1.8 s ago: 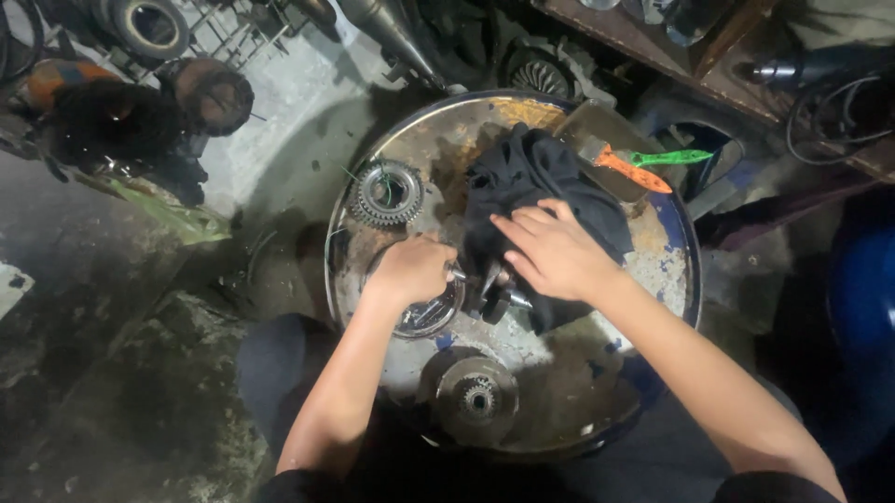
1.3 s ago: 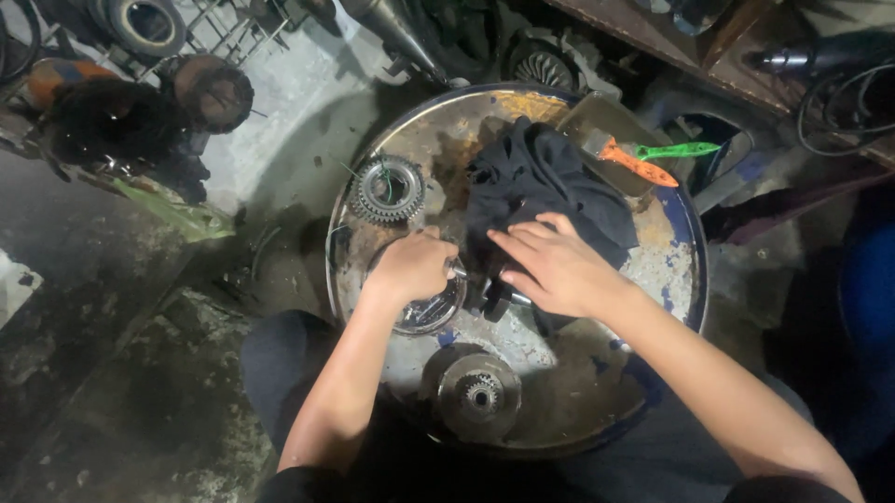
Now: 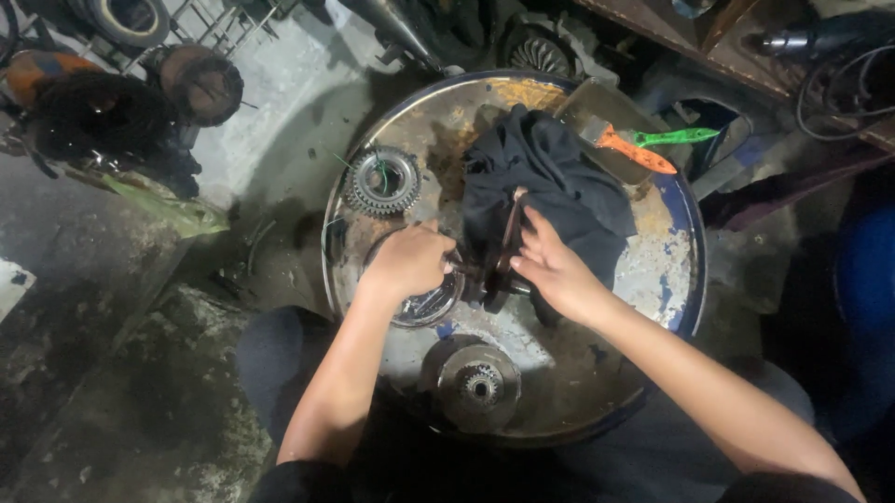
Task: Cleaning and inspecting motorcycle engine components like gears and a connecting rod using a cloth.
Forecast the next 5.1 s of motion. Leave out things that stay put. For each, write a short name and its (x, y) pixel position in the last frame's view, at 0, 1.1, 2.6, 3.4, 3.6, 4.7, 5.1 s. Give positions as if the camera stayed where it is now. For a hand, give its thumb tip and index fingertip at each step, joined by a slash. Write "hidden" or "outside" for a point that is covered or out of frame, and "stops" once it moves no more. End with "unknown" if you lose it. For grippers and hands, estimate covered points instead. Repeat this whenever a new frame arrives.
dark grey cloth: (548, 196) (543, 198) (543, 193) (543, 190) (542, 191) (570, 204) (552, 204)
right hand: (511, 260)/(528, 205) (534, 242)/(526, 206) (534, 250)/(530, 226) (520, 244)/(522, 238) (527, 253)/(513, 223) (707, 181)/(692, 170) (551, 285)/(550, 287)

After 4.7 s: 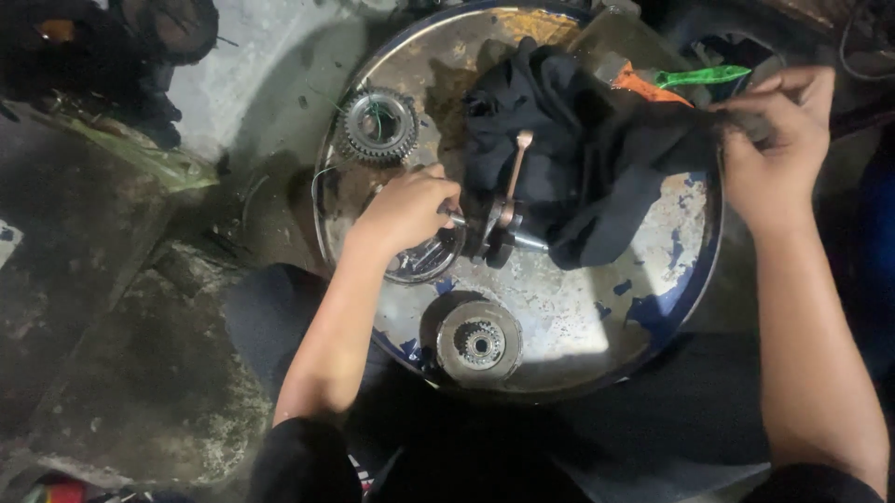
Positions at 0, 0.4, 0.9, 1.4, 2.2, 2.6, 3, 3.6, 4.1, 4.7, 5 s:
dark grey cloth: (580, 151) (561, 151) stops
right hand: (737, 122)/(722, 108) (557, 240)/(556, 241) (535, 239)/(546, 243) (524, 251)/(538, 257) (534, 241)/(542, 244) (533, 245)/(535, 241) (529, 250)/(531, 245) (526, 241)/(530, 242) (531, 238)/(535, 240) (524, 241)/(532, 235) (525, 236)/(535, 233)

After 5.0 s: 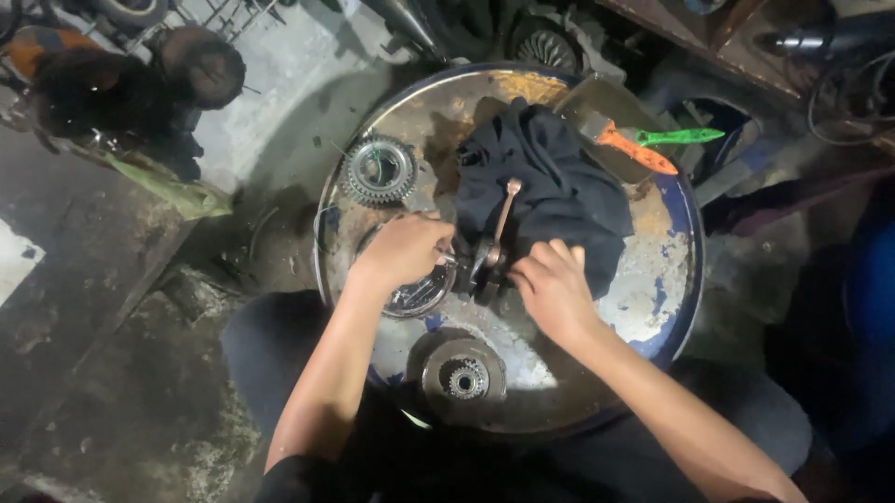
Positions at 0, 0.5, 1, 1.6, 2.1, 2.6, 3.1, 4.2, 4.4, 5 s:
right hand: (510, 276)/(519, 273) (508, 297)/(516, 303) (520, 283)/(524, 283) (513, 282)/(522, 267) (518, 285)/(521, 282) (517, 291)/(520, 288) (516, 284)/(521, 284) (486, 276)/(490, 276) (481, 271)/(486, 272) (499, 248)/(502, 249)

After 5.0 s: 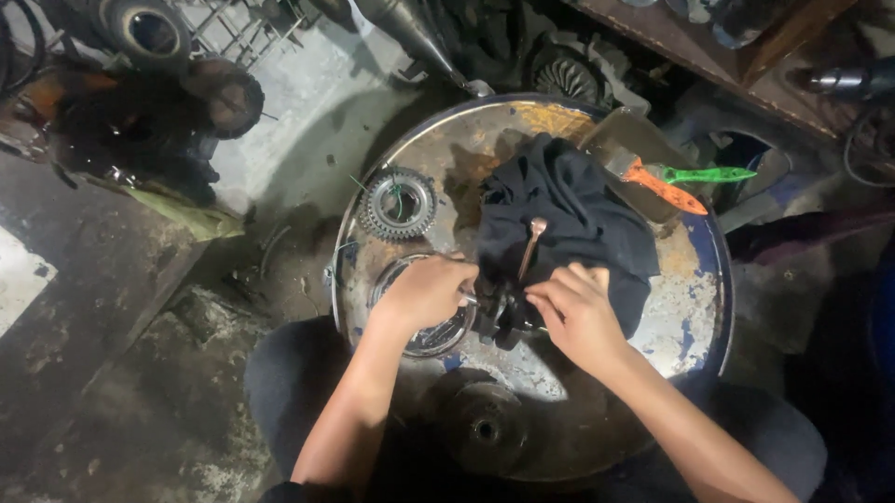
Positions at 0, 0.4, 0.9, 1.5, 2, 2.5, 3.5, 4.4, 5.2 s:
right hand: (528, 297)/(531, 297) (539, 305)/(538, 305) (548, 326)/(551, 326) (543, 328)/(548, 328) (537, 326)/(546, 329) (542, 326)/(553, 332) (556, 337)/(565, 340) (546, 327)/(560, 338) (547, 323)/(556, 331)

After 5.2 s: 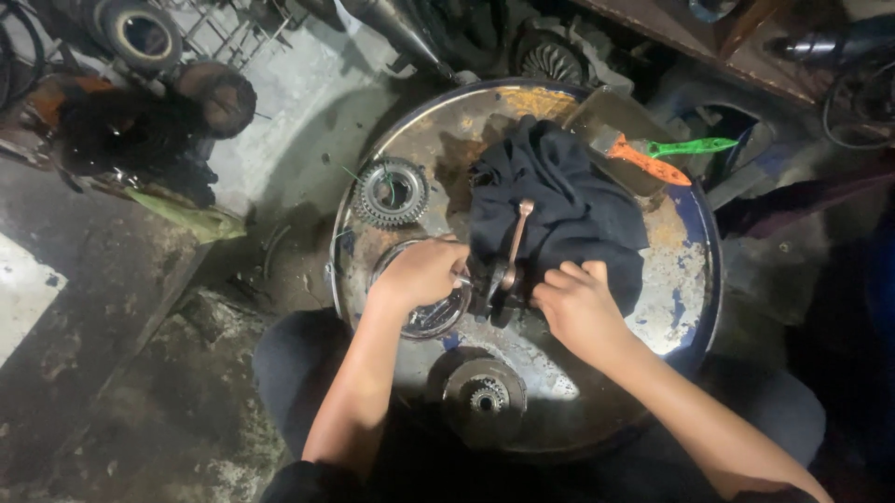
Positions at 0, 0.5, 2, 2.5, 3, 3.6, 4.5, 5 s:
left hand: (455, 283)/(452, 280) (453, 283)/(448, 280) (455, 283)/(457, 277) (454, 281)/(465, 264) (454, 284)/(451, 281) stops
right hand: (537, 297)/(547, 305) (544, 305)/(554, 310) (541, 303)/(548, 306) (546, 309)/(556, 312) (544, 306)/(553, 310) (537, 302)/(548, 307) (537, 290)/(549, 292) (514, 237)/(518, 235)

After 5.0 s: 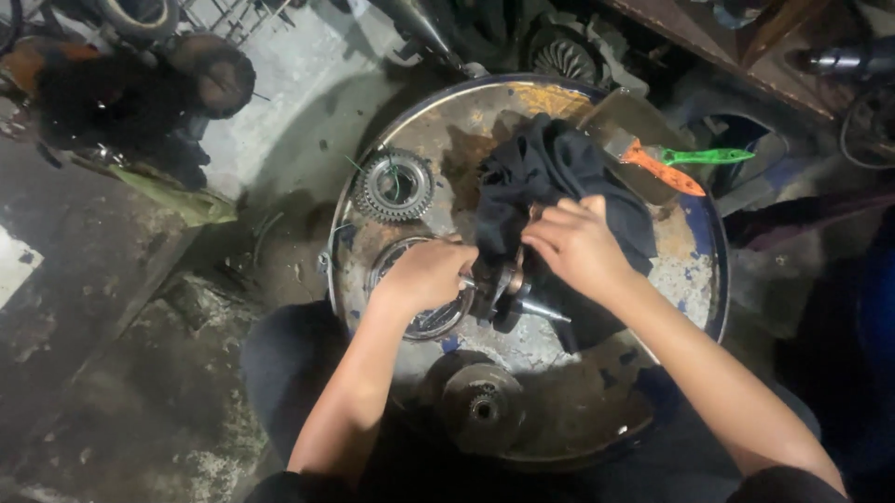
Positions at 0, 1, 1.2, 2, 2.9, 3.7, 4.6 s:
left hand: (457, 287)/(458, 279) (458, 289)/(462, 281) (457, 286)/(463, 277) (460, 289)/(459, 284) (459, 287)/(463, 281) (458, 283)/(466, 278) (518, 240)/(513, 222)
right hand: (524, 241)/(528, 238) (511, 254)/(524, 257) (510, 256)/(519, 263) (512, 259)/(522, 261) (526, 244)/(537, 242) (528, 248)/(538, 243) (539, 263)/(543, 262)

